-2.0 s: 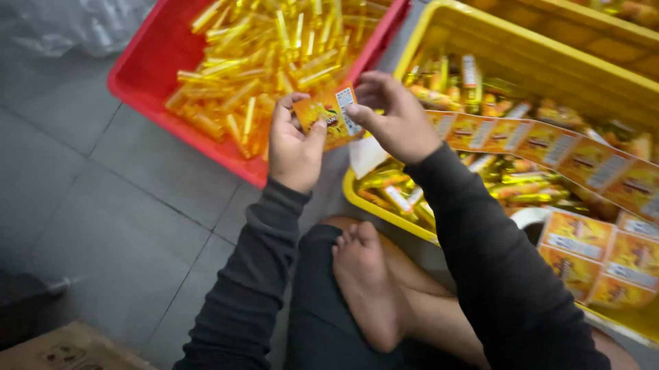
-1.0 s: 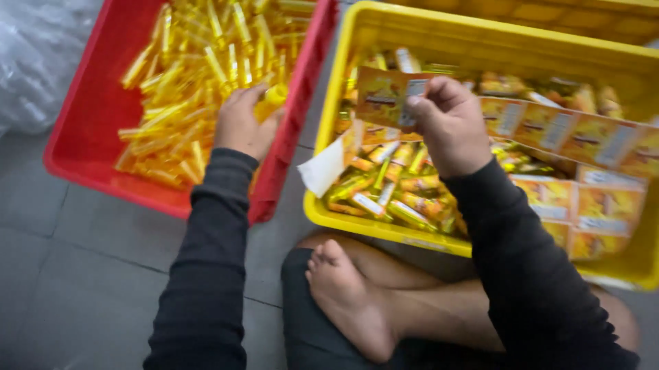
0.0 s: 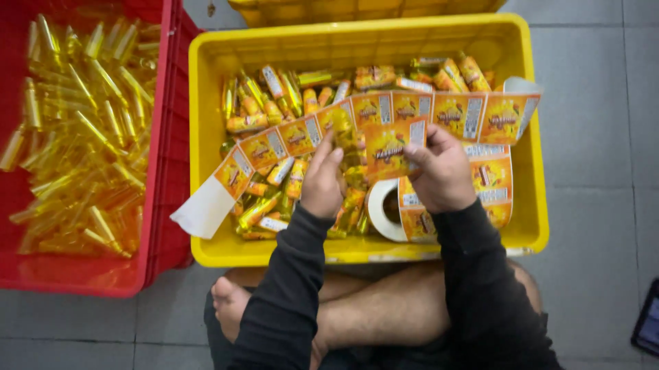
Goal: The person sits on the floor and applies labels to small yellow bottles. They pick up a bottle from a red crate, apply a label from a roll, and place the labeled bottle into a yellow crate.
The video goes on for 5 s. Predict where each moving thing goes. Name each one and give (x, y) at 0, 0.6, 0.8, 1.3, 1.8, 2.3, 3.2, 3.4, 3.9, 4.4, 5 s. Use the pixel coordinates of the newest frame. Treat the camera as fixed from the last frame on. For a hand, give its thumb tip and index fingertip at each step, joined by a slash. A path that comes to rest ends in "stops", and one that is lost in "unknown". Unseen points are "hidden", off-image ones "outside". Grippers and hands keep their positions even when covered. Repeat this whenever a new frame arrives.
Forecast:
orange Passion label: (395, 149) (372, 156) (375, 157) (374, 159) (370, 158) (369, 159) (368, 159) (370, 160) (359, 161) stops
left hand: (337, 151)/(341, 128) (327, 147)/(325, 124) (328, 146)/(324, 123) (327, 143)/(334, 120) (332, 143)/(333, 121) (332, 146)/(337, 123) (331, 141)/(336, 123) (327, 137)/(359, 129) (327, 141)/(352, 142) (346, 153)/(355, 153) (354, 172)/(353, 152)
right hand: (409, 146)/(416, 136) (382, 155)/(385, 142) (384, 151)/(385, 139) (375, 152)/(383, 144) (371, 151)/(379, 144) (369, 152)/(377, 144) (371, 149)/(378, 146) (384, 141)/(385, 151) (373, 146)/(376, 157) stops

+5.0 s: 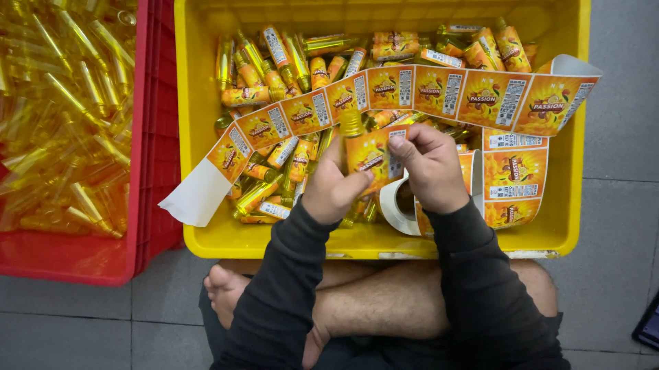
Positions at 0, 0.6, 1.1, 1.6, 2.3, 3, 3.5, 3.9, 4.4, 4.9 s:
small yellow bottle: (357, 151) (343, 155) (342, 155) (343, 155) (358, 150) (355, 142) (346, 150) (335, 151) (337, 139) (324, 145)
orange Passion label: (376, 157) (363, 162) (360, 164) (360, 162) (368, 157) (365, 151) (355, 159) (342, 158) (343, 144) (329, 149)
left hand: (369, 172)/(370, 147) (360, 147)/(358, 166) (352, 141)/(356, 167) (353, 144)/(358, 143) (371, 192)/(355, 127) (360, 163)/(359, 125) (346, 143)/(357, 131) (341, 146)/(345, 146) (346, 138)/(337, 113) (336, 151)/(330, 137)
right hand: (395, 138)/(397, 154) (378, 147)/(382, 162) (380, 148)/(382, 161) (375, 150)/(377, 161) (387, 139)/(390, 157) (383, 141)/(385, 156) (364, 154)/(364, 159) (352, 170)/(352, 161) (357, 156)/(365, 137) (346, 165)/(356, 144)

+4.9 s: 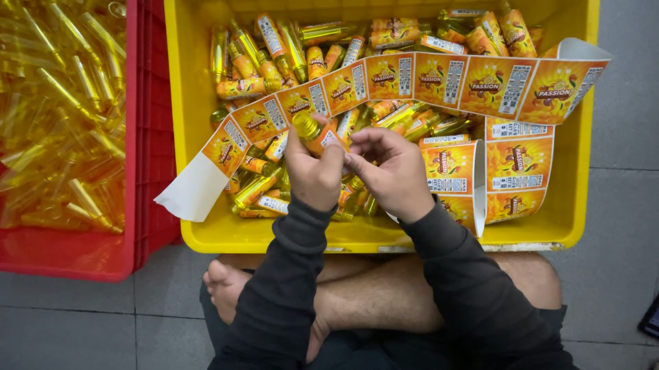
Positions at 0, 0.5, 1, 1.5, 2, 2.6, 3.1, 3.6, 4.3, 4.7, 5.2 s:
small yellow bottle: (320, 139) (307, 147) (318, 155) (320, 148) (293, 44) (306, 46) stops
orange Passion label: (325, 143) (313, 151) (328, 159) (329, 149) (295, 46) (307, 47) stops
long strip of orange labels on a roll: (390, 76) (390, 76) (390, 76) (390, 76) (390, 76) (411, 97) (427, 92) (427, 87) (421, 77) (428, 90) (428, 90)
orange Passion label: (227, 147) (227, 147) (227, 147) (227, 147) (227, 147) (316, 180) (325, 165) (322, 148) (390, 133) (119, 162) (23, 194)
left hand: (331, 145)/(325, 131) (328, 135)/(309, 108) (316, 135)/(318, 119) (284, 122)/(311, 130) (238, 167)/(197, 137) (312, 209)/(318, 188) (334, 185)/(342, 165) (333, 167)/(342, 152) (275, 169)/(250, 130) (137, 187)/(82, 158) (42, 226)/(15, 211)
right hand: (342, 159)/(352, 138) (340, 155)/(350, 142) (352, 140)/(350, 127) (336, 166)/(336, 136) (316, 67)/(333, 55) (310, 199)/(322, 175) (348, 159)/(340, 161) (339, 155)/(336, 150) (427, 107)/(413, 112) (172, 210)/(147, 172) (34, 178)/(46, 184)

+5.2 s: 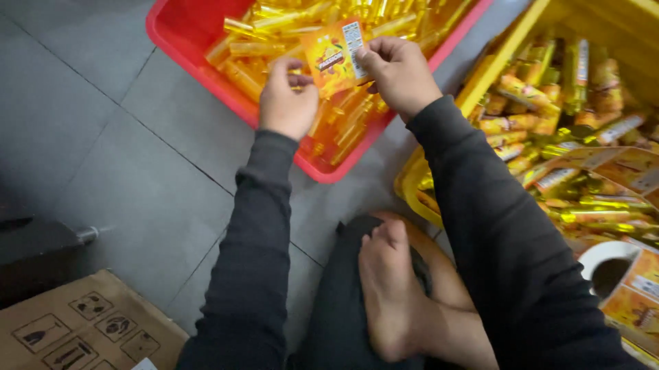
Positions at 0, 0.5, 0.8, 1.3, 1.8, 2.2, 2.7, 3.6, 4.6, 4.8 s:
orange Passion label: (336, 59) (382, 69) (507, 116) outside outside (647, 209) (644, 208) (653, 207) (638, 208) (648, 208)
small yellow bottle: hidden hidden (364, 60) (601, 152) (594, 166) (587, 175) (614, 177) (610, 180) (602, 191) (618, 187)
left hand: (306, 90)/(299, 66) (314, 77)/(310, 75) (377, 67)/(367, 47) (584, 165)/(589, 152) (594, 175)/(594, 160) (581, 173)/(580, 154) (632, 172)/(608, 147) (607, 180)/(626, 159) (608, 202)/(625, 185) (623, 208)/(634, 190)
right hand: (364, 52)/(359, 62) (408, 74)/(405, 83) (529, 129)/(525, 130) outside outside/(655, 207) (640, 206)/(635, 203) (643, 203)/(631, 205) (653, 202)/(634, 207) (651, 202)/(631, 221) (653, 203)/(634, 223)

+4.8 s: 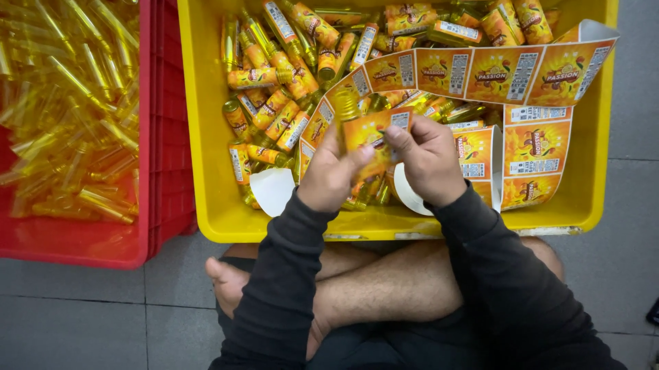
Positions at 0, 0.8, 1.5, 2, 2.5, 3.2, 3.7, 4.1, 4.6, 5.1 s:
orange Passion label: (377, 143) (369, 137) (351, 140) (353, 133) (351, 139) (348, 140) (349, 140) (347, 139) (343, 138) (335, 139)
small yellow bottle: (353, 134) (349, 128) (331, 131) (334, 125) (335, 132) (334, 131) (337, 132) (337, 131) (335, 129) (330, 132)
left hand: (366, 151)/(368, 127) (367, 162)/(363, 129) (336, 130)/(350, 113) (339, 131)/(343, 110) (341, 158)/(345, 119) (340, 130)/(341, 110) (336, 148)/(340, 108) (350, 142)/(343, 115) (345, 139)/(340, 120) (341, 130)/(339, 123)
right hand: (390, 127)/(393, 151) (384, 133)/(385, 150) (370, 142)/(369, 148) (376, 136)/(373, 144) (368, 141)/(366, 150) (367, 146)/(363, 152) (369, 146)/(362, 153) (366, 146)/(362, 153) (362, 151)/(355, 155) (352, 159)/(348, 157)

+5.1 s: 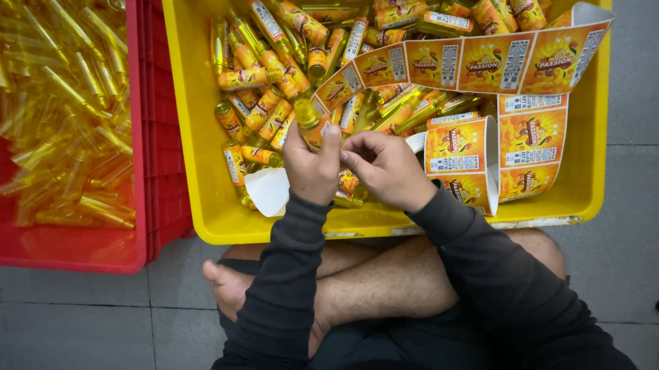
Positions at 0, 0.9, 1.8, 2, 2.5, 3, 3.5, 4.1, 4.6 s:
orange Passion label: (320, 139) (312, 144) (268, 66) (235, 45) stops
small yellow bottle: (315, 132) (303, 135) (265, 68) (234, 42) stops
orange Passion label: hidden hidden (304, 163) (312, 152) (333, 123) (349, 132) (411, 109) (329, 141) (142, 131)
left hand: (331, 129)/(328, 122) (302, 110)/(305, 111) (290, 100)/(211, 92) (315, 137)/(271, 104) (326, 158)/(317, 104) (326, 160)/(335, 97) (341, 152)/(313, 101) (325, 143)/(314, 123) (107, 180)/(78, 161)
right hand: (344, 158)/(340, 156) (341, 154)/(341, 149) (373, 112)/(369, 94) (364, 124)/(361, 108) (340, 145)/(339, 133) (359, 134)/(350, 134) (450, 96)/(428, 109) (320, 179)/(337, 138) (161, 122)/(173, 131)

